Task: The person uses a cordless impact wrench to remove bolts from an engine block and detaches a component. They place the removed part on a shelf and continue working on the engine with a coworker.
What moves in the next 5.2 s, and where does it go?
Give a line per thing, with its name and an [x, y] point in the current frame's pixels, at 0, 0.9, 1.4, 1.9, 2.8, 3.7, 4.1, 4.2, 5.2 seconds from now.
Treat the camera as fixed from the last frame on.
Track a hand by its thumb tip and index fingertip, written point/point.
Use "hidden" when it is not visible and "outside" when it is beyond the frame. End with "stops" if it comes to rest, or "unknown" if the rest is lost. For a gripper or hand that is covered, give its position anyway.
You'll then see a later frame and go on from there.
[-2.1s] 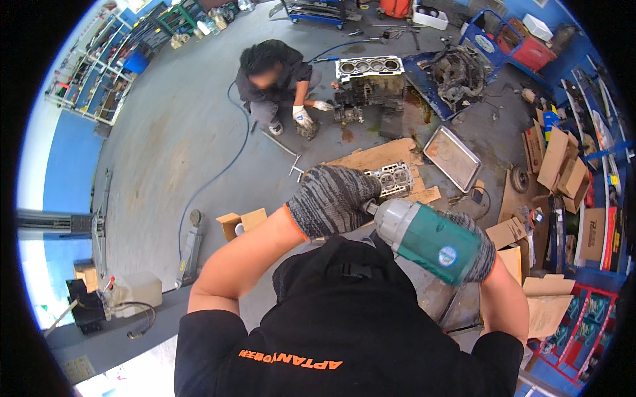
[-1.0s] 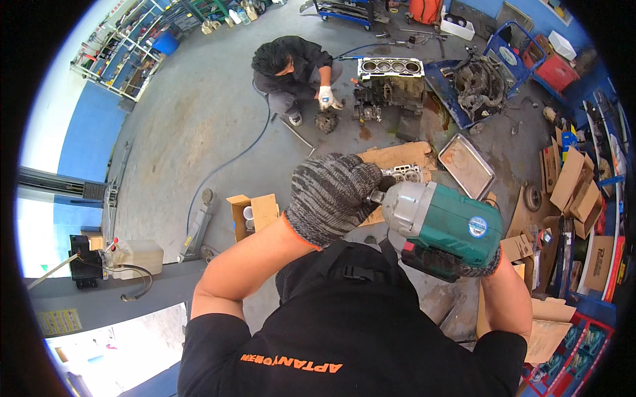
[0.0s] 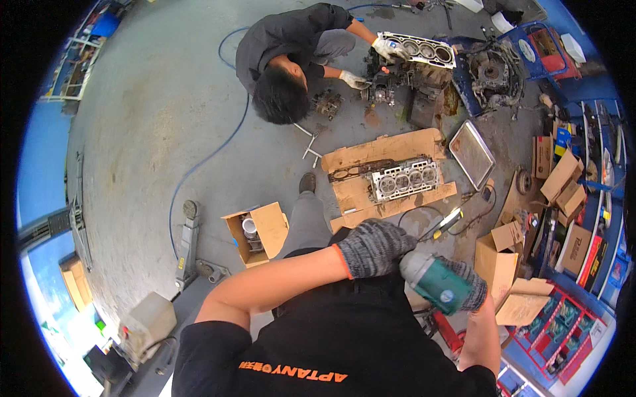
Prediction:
green cordless impact wrench: [434, 282] [319, 196] [319, 187] [347, 190] [373, 171] [403, 136] [418, 139] [417, 140] [407, 126]
stepped chrome deep socket: hidden hidden hidden hidden hidden [417, 144] [431, 146] [430, 148] [430, 138]
dark head gasket: [363, 170] [363, 170] [369, 163] [418, 172] stops
left hand: [401, 261]/[403, 248] [305, 219]/[303, 201] [320, 203]/[309, 183] [342, 209]/[334, 190] [356, 187]/[363, 184] [309, 181]/[311, 175] [332, 173]/[336, 169] [332, 175]/[338, 171] [383, 87]/[380, 75]
right hand: [432, 294]/[424, 276] [357, 185]/[360, 186] [349, 182]/[350, 182] [395, 208]/[396, 209] [362, 211]/[368, 190] [394, 151]/[399, 158] [410, 149]/[417, 160] [409, 150]/[416, 161] [390, 87]/[400, 87]

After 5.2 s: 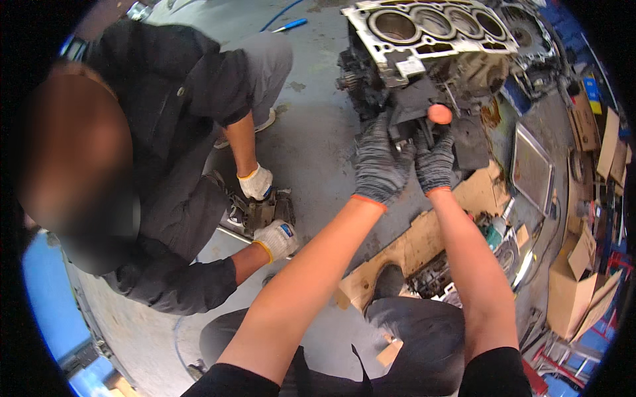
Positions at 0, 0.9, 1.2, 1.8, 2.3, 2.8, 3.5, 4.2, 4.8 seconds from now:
green cordless impact wrench: [493, 232] [493, 232] [493, 232] [478, 241] [399, 224] [398, 198] [368, 178] [358, 169] [332, 154]
stepped chrome deep socket: [509, 207] [509, 207] [509, 207] [482, 175] [357, 168] [355, 156] [352, 145] [353, 134] [343, 117]
left hand: [411, 144]/[391, 112] [407, 75]/[405, 58] [405, 74]/[404, 60] [414, 196]/[411, 183] [361, 162]/[385, 171] [368, 147]/[382, 152] [355, 133]/[358, 128] [354, 121]/[360, 121] [347, 102]/[355, 102]
right hand: [417, 131]/[435, 123] [430, 106]/[445, 80] [511, 253]/[526, 247] [475, 224]/[491, 221] [376, 236]/[383, 204] [380, 215]/[378, 196] [377, 173]/[378, 166] [373, 171]/[374, 157] [350, 164]/[359, 150]

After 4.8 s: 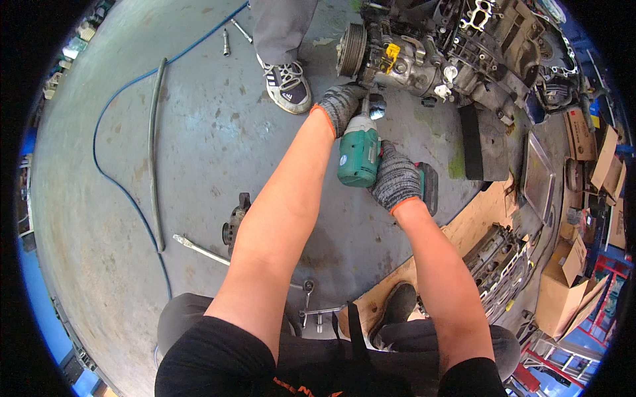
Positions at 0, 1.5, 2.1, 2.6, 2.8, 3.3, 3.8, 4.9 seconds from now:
green cordless impact wrench: [366, 159] [451, 175] [455, 191] [452, 193] [458, 188] [503, 170] [475, 148] [479, 152]
stepped chrome deep socket: [365, 105] [443, 102] [455, 115] [451, 118] [455, 114] [494, 103] [458, 80] [459, 76]
left hand: [367, 87]/[377, 88] [375, 106]/[380, 102] [420, 88]/[407, 69] [405, 84]/[386, 72] [386, 81]/[372, 72] [367, 46]/[365, 96] [387, 71]/[392, 94] [376, 82]/[370, 92]
right hand: [370, 169]/[381, 150] [427, 179]/[433, 155] [434, 197]/[437, 191] [412, 194]/[416, 193] [404, 186]/[407, 182] [453, 172]/[442, 146] [422, 154]/[426, 139] [419, 157]/[425, 137]

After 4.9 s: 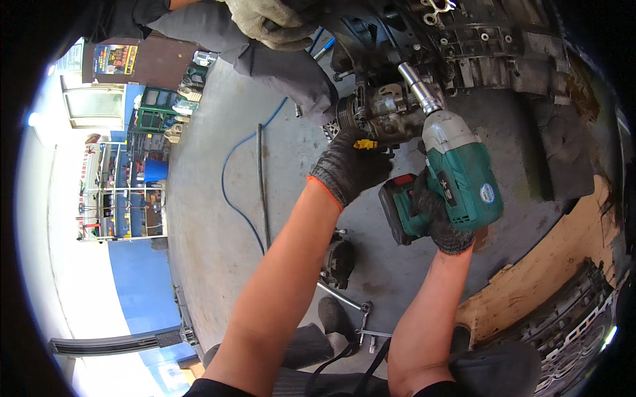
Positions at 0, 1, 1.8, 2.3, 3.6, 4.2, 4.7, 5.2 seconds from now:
green cordless impact wrench: [453, 177] [357, 245] [337, 213] [337, 213] [337, 213] [342, 217] [371, 237] [383, 219]
stepped chrome deep socket: [418, 87] [356, 193] [324, 180] [324, 180] [324, 180] [350, 173] [377, 158] [392, 147]
left hand: [362, 129]/[375, 135] [347, 189]/[310, 180] unknown
right hand: [414, 193]/[426, 168] [394, 223]/[391, 232] [427, 207]/[440, 177] [416, 152]/[426, 152] [420, 168]/[421, 172] [389, 261]/[407, 204] [389, 241]/[387, 225] [419, 211]/[432, 195]

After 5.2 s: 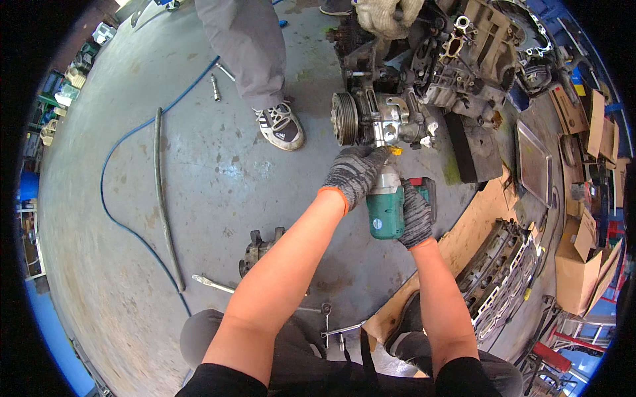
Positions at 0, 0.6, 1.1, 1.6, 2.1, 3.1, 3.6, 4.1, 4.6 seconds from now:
green cordless impact wrench: [388, 203] [385, 200] [392, 205] [423, 242] [429, 198] [422, 190] [438, 190] [413, 246] [361, 281]
stepped chrome deep socket: [379, 137] [375, 125] [380, 142] [413, 171] [419, 137] [416, 131] [424, 129] [387, 186] [301, 221]
left hand: [380, 149]/[377, 152] [381, 136]/[376, 143] [368, 123]/[367, 130] [380, 132]/[366, 130] [382, 154]/[370, 152] [346, 95]/[343, 95] [344, 90]/[345, 88] [342, 87]/[354, 96] [336, 76]/[354, 87]
right hand: [381, 199]/[387, 183] [396, 187]/[378, 183] [389, 200]/[387, 191] [430, 220]/[412, 213] [439, 182]/[427, 174] [425, 186]/[419, 178] [443, 178]/[431, 172] [393, 249]/[392, 232] [352, 282]/[347, 259]

